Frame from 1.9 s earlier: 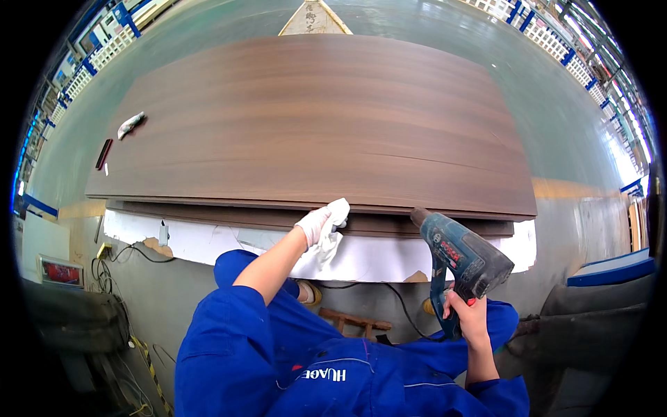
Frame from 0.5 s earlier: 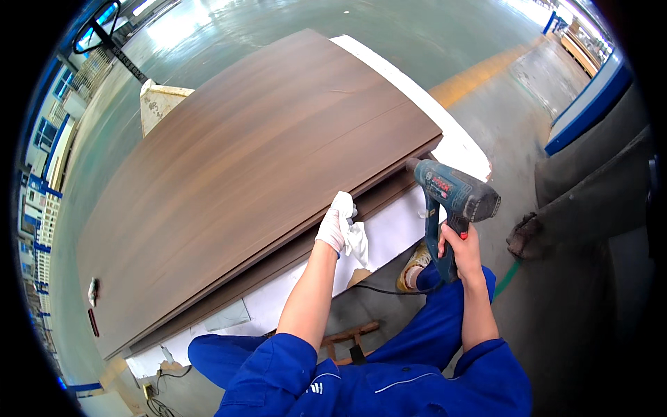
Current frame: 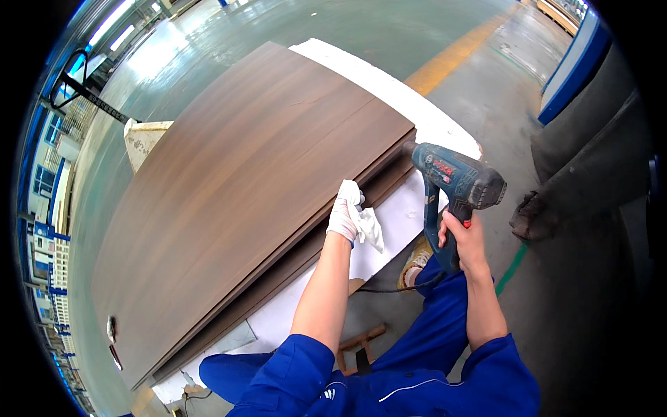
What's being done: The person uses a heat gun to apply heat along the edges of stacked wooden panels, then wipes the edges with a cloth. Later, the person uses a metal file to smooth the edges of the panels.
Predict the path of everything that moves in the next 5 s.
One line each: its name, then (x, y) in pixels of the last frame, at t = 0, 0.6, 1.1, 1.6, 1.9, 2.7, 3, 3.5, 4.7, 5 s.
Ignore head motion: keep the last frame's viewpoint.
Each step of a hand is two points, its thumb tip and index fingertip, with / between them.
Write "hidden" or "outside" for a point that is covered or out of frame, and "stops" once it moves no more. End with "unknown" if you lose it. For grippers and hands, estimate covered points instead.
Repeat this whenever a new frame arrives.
blue Bosch heat gun: (455, 177) (465, 172) (491, 173) (502, 180) (493, 176) (290, 322) (264, 342) (250, 352) (277, 337) (293, 328)
white wiping cloth: (365, 219) (395, 194) (413, 177) (404, 179) (341, 306) (241, 374) (197, 374) (176, 344) (185, 327) (192, 319)
left hand: (348, 179)/(352, 191) (379, 153)/(382, 164) (398, 135)/(397, 150) (400, 147)/(404, 153) (335, 273)/(345, 279) (216, 364)/(225, 356) (177, 368)/(183, 358) (186, 343)/(180, 335) (209, 316)/(201, 308) (217, 309)/(209, 299)
right hand: (445, 213)/(445, 214) (453, 204)/(452, 207) (475, 201)/(474, 203) (480, 197)/(477, 200) (477, 196)/(474, 204) (307, 358)/(302, 349) (288, 366)/(280, 356) (272, 373)/(260, 363) (293, 363)/(281, 348) (307, 359)/(299, 341)

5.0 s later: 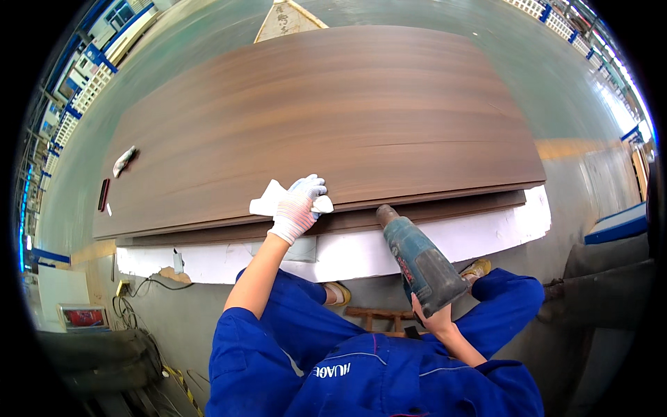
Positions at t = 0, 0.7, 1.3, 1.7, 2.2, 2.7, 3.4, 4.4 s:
blue Bosch heat gun: (420, 262) (405, 263) (326, 273) (299, 270) (326, 270) (352, 275) (381, 276) (425, 270)
white wiping cloth: (277, 199) (243, 209) (189, 223) (181, 226) (206, 223) (228, 220) (237, 221) (304, 210)
left hand: (317, 206)/(323, 190) (282, 208)/(284, 197) (183, 212)/(187, 204) (181, 221)/(177, 211) (212, 218)/(206, 209) (238, 216)/(235, 206) (274, 212)/(275, 201) (348, 201)/(349, 190)
right hand: (411, 298)/(417, 278) (400, 301)/(404, 279) (329, 312)/(323, 289) (308, 306)/(300, 288) (333, 308)/(325, 291) (353, 313)/(348, 295) (378, 308)/(374, 291) (419, 304)/(418, 288)

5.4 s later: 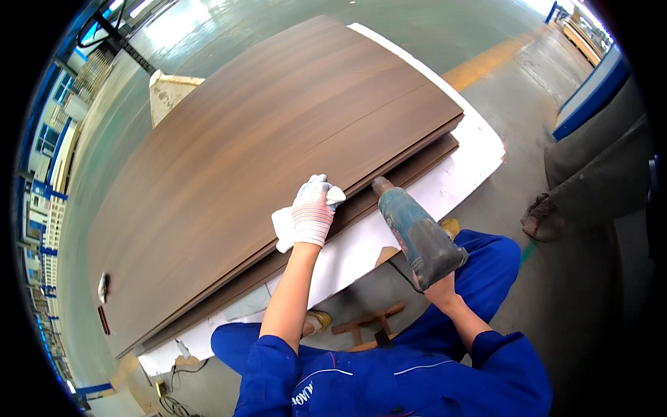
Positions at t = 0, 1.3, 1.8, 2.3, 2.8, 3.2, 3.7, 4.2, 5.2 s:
blue Bosch heat gun: (418, 235) (507, 153) (515, 157) (517, 145) (420, 181) (340, 239) (349, 243) (366, 232) (436, 204)
white wiping cloth: (292, 222) (399, 135) (418, 124) (361, 167) (218, 271) (242, 289) (241, 292) (277, 272) (348, 223)
left hand: (330, 198)/(327, 188) (437, 123)/(436, 116) (456, 121)/(458, 112) (396, 152)/(402, 130) (219, 276)/(212, 272) (215, 277)/(220, 275) (230, 275)/(232, 276) (259, 251)/(264, 251) (333, 200)/(336, 204)
right hand: (419, 264)/(420, 247) (498, 175)/(498, 181) (505, 178)/(504, 183) (506, 169)/(506, 177) (434, 229)/(435, 209) (371, 274)/(367, 263) (381, 283)/(386, 283) (388, 275)/(390, 275) (439, 245)/(441, 246)

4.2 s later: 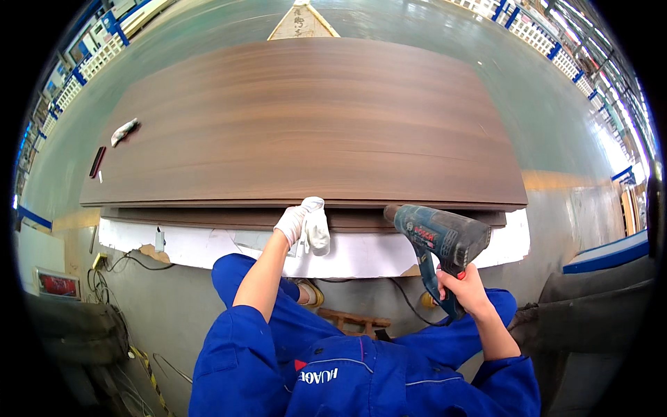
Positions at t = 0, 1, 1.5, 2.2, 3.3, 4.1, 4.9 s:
blue Bosch heat gun: (441, 236) (498, 242) (525, 237) (547, 238) (562, 263) (534, 311) (443, 358)
white wiping cloth: (316, 227) (397, 226) (431, 224) (471, 226) (489, 222) (285, 216) (305, 112)
left hand: (314, 200)/(317, 203) (399, 202)/(396, 207) (436, 201)/(430, 205) (476, 202)/(471, 206) (496, 204)/(486, 213) (273, 198)/(277, 202) (303, 133)/(297, 127)
right hand: (438, 273)/(438, 275) (469, 275)/(469, 277) (491, 265)/(489, 267) (511, 256)/(508, 258) (524, 271)/(521, 273) (528, 312)/(527, 295) (447, 349)/(438, 346)

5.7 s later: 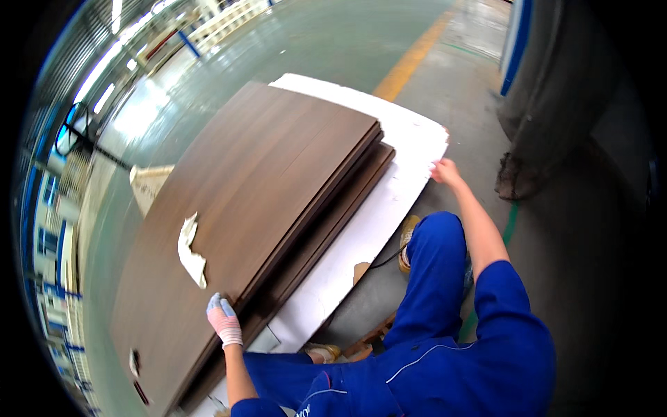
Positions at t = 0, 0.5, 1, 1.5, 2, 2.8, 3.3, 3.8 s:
left hand: (223, 301)/(219, 297) (301, 234)/(291, 199) (296, 241)/(289, 202) (282, 249)/(269, 214) (291, 241)/(285, 202) (294, 240)/(286, 202) (291, 244)/(286, 204) (290, 247)/(284, 205)
right hand: (431, 165)/(428, 168) (396, 142)/(390, 135) (392, 145)/(383, 135) (391, 146)/(381, 134) (387, 131)/(381, 129) (385, 131)/(377, 129) (384, 129)/(375, 128) (387, 135)/(375, 133)

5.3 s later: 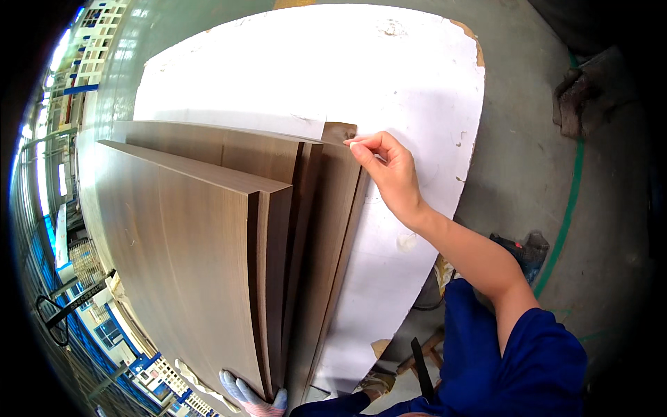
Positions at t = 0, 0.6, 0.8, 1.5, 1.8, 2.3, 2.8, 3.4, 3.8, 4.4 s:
right hand: (356, 148)/(354, 148) (377, 143)/(352, 146) (371, 146)/(347, 148) (362, 156)/(351, 147) (373, 161)/(358, 149) (393, 161)/(376, 142) (288, 209)/(255, 184) (278, 213)/(263, 187) (276, 219)/(261, 185) (279, 224)/(259, 188)

